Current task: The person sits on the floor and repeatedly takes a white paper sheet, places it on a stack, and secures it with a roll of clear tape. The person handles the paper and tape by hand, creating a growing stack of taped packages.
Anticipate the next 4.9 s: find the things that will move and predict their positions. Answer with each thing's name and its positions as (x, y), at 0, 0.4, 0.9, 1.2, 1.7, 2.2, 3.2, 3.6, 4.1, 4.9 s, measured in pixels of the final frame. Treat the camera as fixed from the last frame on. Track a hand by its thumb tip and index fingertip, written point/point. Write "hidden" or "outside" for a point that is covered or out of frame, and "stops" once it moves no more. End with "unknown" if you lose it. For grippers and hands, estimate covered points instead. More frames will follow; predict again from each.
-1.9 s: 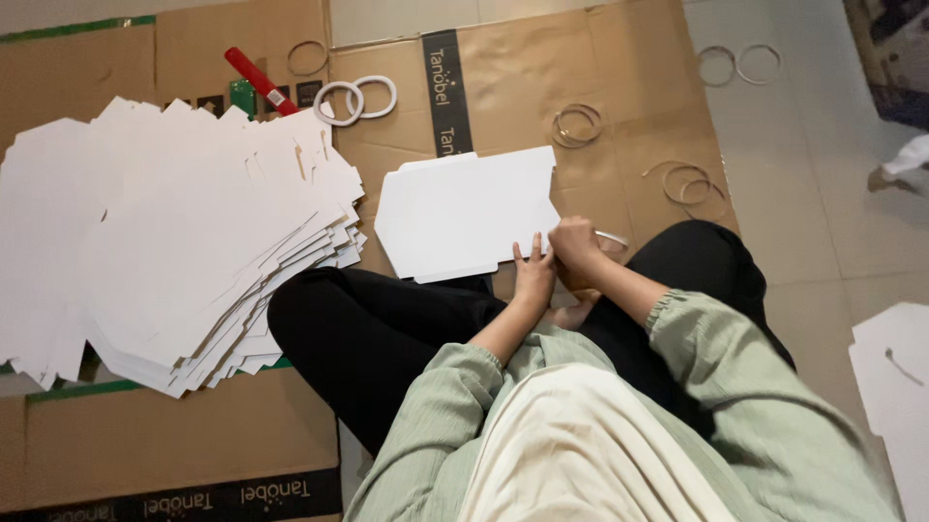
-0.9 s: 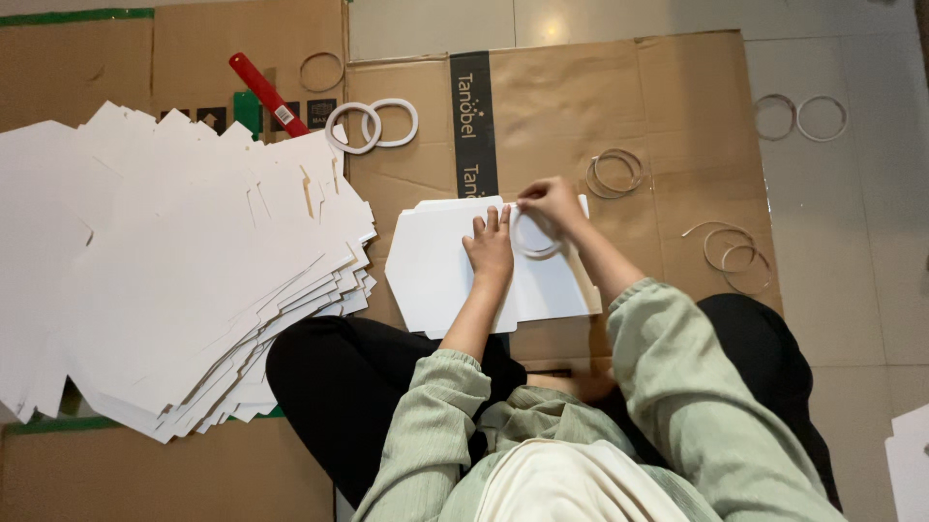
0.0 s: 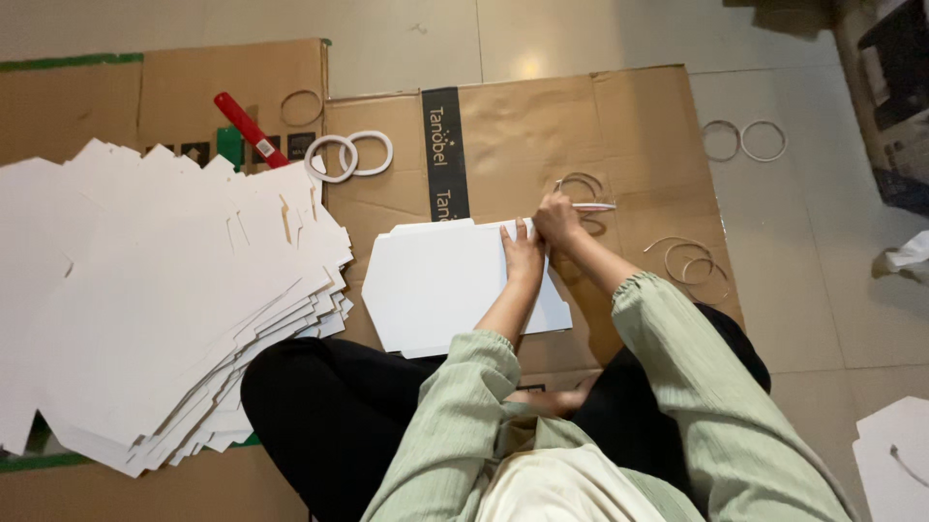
thin white tape roll: (588, 209) (572, 328) (609, 329) (563, 339) (516, 391) (527, 380) (611, 325) (540, 279) (493, 257) (551, 247)
white die-cut paper sheet: (457, 286) (457, 286) (249, 213) (174, 323) (162, 307) stops
left hand: (537, 248)/(546, 232) (480, 368)/(501, 320) (255, 363)/(234, 354) (184, 384)/(189, 359) (448, 374)/(457, 353) (476, 389)/(485, 360) (544, 364)/(552, 344) (488, 299)/(499, 275) (461, 259)/(465, 230) (509, 251)/(516, 237)
right hand: (545, 214)/(548, 212) (563, 309)/(561, 305) (608, 313)/(600, 306) (563, 330)/(548, 317) (498, 362)/(497, 332) (511, 351)/(512, 342) (564, 323)/(569, 323) (523, 257)/(513, 248) (479, 231)/(477, 209) (535, 226)/(546, 217)

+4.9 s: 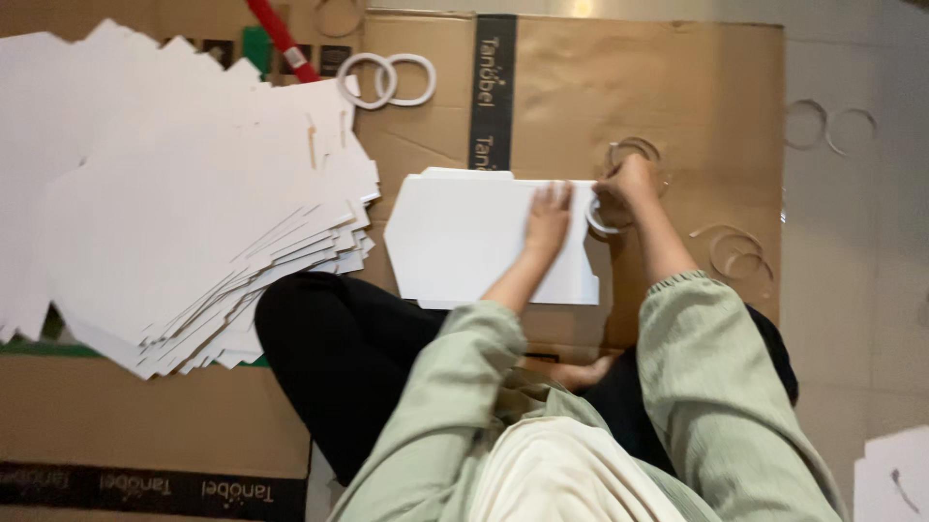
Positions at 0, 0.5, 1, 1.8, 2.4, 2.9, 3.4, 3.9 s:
thin white tape roll: (605, 215) (614, 226) (654, 186) (654, 300) (578, 339) (550, 356) (619, 350) (647, 323)
white die-cut paper sheet: (486, 241) (486, 241) (486, 241) (511, 247) (182, 231) (166, 232) stops
left hand: (560, 211)/(570, 197) (568, 208)/(587, 188) (565, 213)/(589, 188) (485, 296)/(502, 280) (213, 312)/(218, 285) (500, 352)/(512, 325) (511, 339)/(506, 323) (576, 337)/(594, 321)
right hand: (593, 188)/(607, 180) (589, 197)/(599, 195) (602, 182)/(607, 179) (645, 317)/(646, 300) (566, 319)/(572, 300) (535, 326)/(537, 305) (604, 323)/(609, 314) (608, 305)/(613, 304)

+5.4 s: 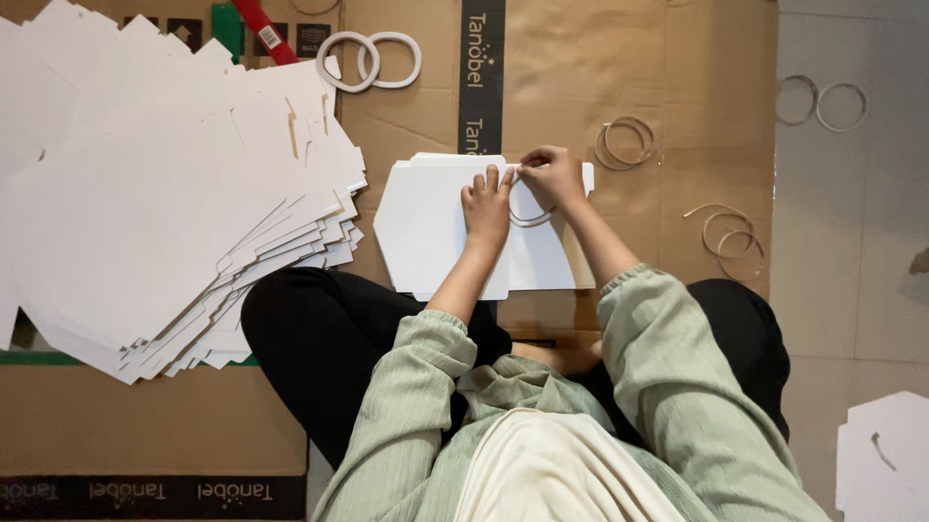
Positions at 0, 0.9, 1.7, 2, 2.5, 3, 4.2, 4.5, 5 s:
thin white tape roll: (531, 202) (618, 175) (657, 304) (640, 310) (537, 345) (528, 345) (626, 309) (580, 246) (531, 203)
white die-cut paper sheet: (464, 229) (464, 229) (487, 234) (222, 132) (150, 214) (134, 224) stops
left hand: (499, 196)/(512, 169) (565, 192)/(586, 166) (500, 324)/(503, 309) (234, 277)/(224, 271) (230, 284)/(226, 261) (499, 341)/(508, 319) (566, 320)/(578, 302) (548, 329)/(564, 285) (488, 209)/(505, 178)
right hand: (520, 169)/(522, 158) (599, 154)/(608, 146) (664, 278)/(663, 276) (642, 288)/(633, 282) (527, 322)/(543, 276) (520, 315)/(528, 285) (582, 289)/(586, 290) (566, 218)/(560, 210) (518, 175)/(524, 146)

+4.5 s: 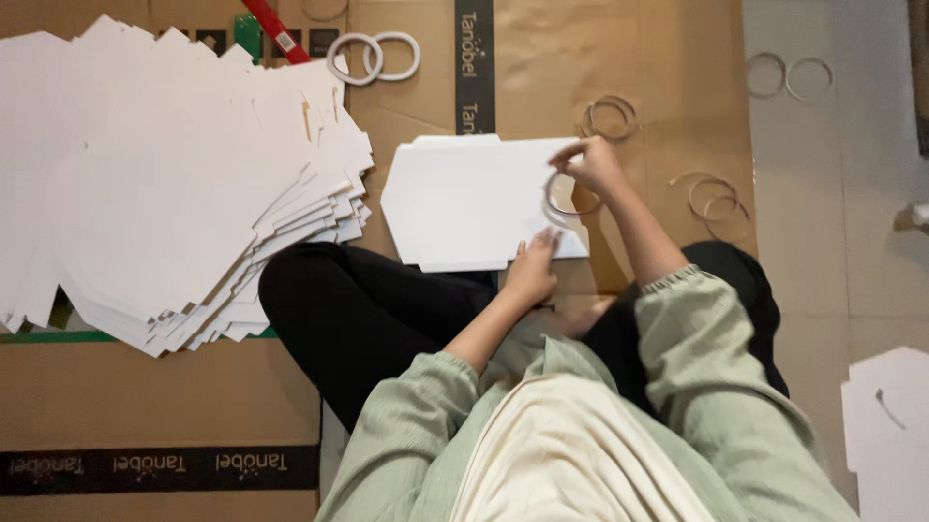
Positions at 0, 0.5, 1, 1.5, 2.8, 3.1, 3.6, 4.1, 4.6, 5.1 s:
thin white tape roll: (572, 193) (527, 165) (598, 158) (617, 143) (636, 236) (593, 239) (536, 287) (532, 282) (605, 273) (634, 254)
white die-cut paper sheet: (476, 204) (476, 204) (476, 204) (476, 204) (406, 140) (211, 145) (167, 196) stops
left hand: (548, 275)/(559, 233) (489, 171)/(503, 141) (489, 173)/(501, 142) (556, 163)/(568, 147) (366, 216)/(358, 191) (189, 239)/(192, 229) (350, 225)/(350, 212) (493, 277)/(507, 256) (500, 278)/(507, 254) (564, 272)/(582, 253)
right hand: (557, 168)/(552, 162) (514, 139)/(518, 114) (578, 136)/(584, 128) (573, 136)/(574, 137) (639, 234)/(631, 218) (605, 221)/(597, 206) (520, 265)/(532, 221) (515, 258)/(522, 225) (587, 255)/(592, 245) (590, 239)/(593, 241)

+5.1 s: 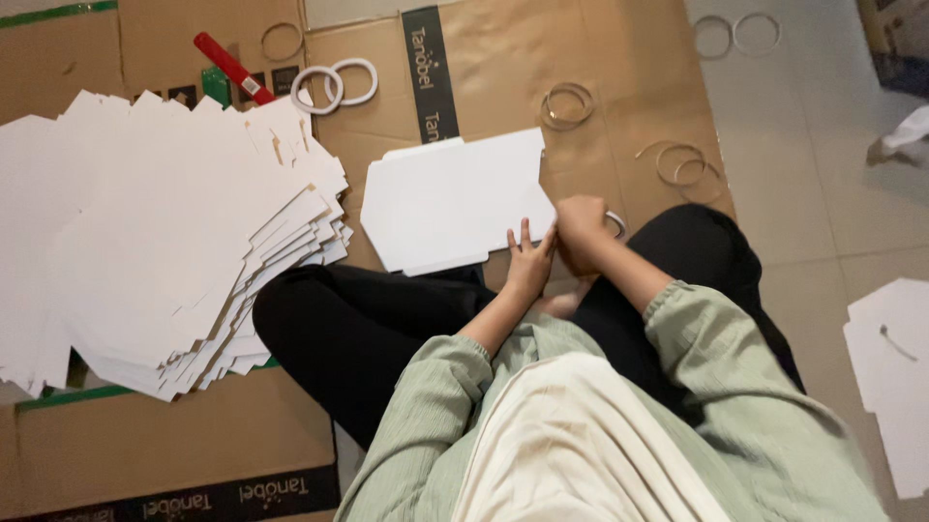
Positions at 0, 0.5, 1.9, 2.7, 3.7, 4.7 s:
thin white tape roll: (610, 223) (511, 145) (561, 105) (609, 207) (547, 232) (510, 277)
white die-cut paper sheet: (456, 203) (456, 203) (456, 203) (456, 203) (188, 161) (158, 240)
left hand: (544, 252)/(558, 230) (495, 210)/(495, 178) (516, 136)/(518, 113) (491, 258)/(489, 210) (182, 277)/(180, 257) (476, 275)/(482, 250)
right hand: (565, 216)/(568, 218) (495, 126)/(490, 118) (534, 106)/(535, 105) (561, 189)/(564, 188) (544, 216)/(533, 205) (494, 252)/(488, 230)

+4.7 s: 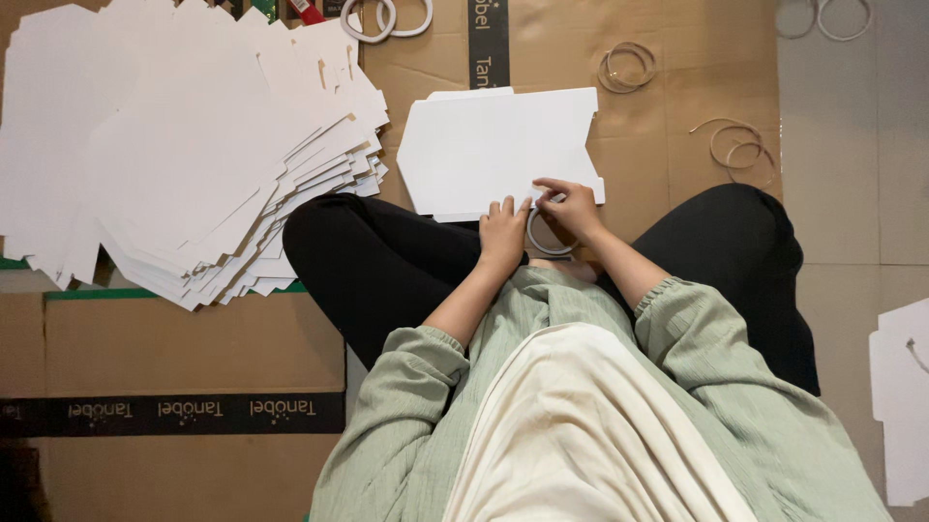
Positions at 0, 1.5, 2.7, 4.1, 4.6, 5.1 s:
thin white tape roll: (552, 231) (657, 160) (607, 94) (638, 174) (598, 170) (556, 226)
white die-cut paper sheet: (498, 154) (498, 154) (498, 154) (521, 137) (221, 98) (211, 142)
left hand: (518, 223)/(529, 199) (578, 215)/(601, 184) (504, 109)/(510, 73) (483, 179)/(492, 171) (242, 172)/(248, 149) (447, 206)/(454, 187)
right hand: (540, 203)/(537, 180) (608, 146)/(613, 148) (586, 69)/(591, 63) (639, 167)/(630, 160) (594, 173)/(591, 143) (536, 202)/(548, 162)

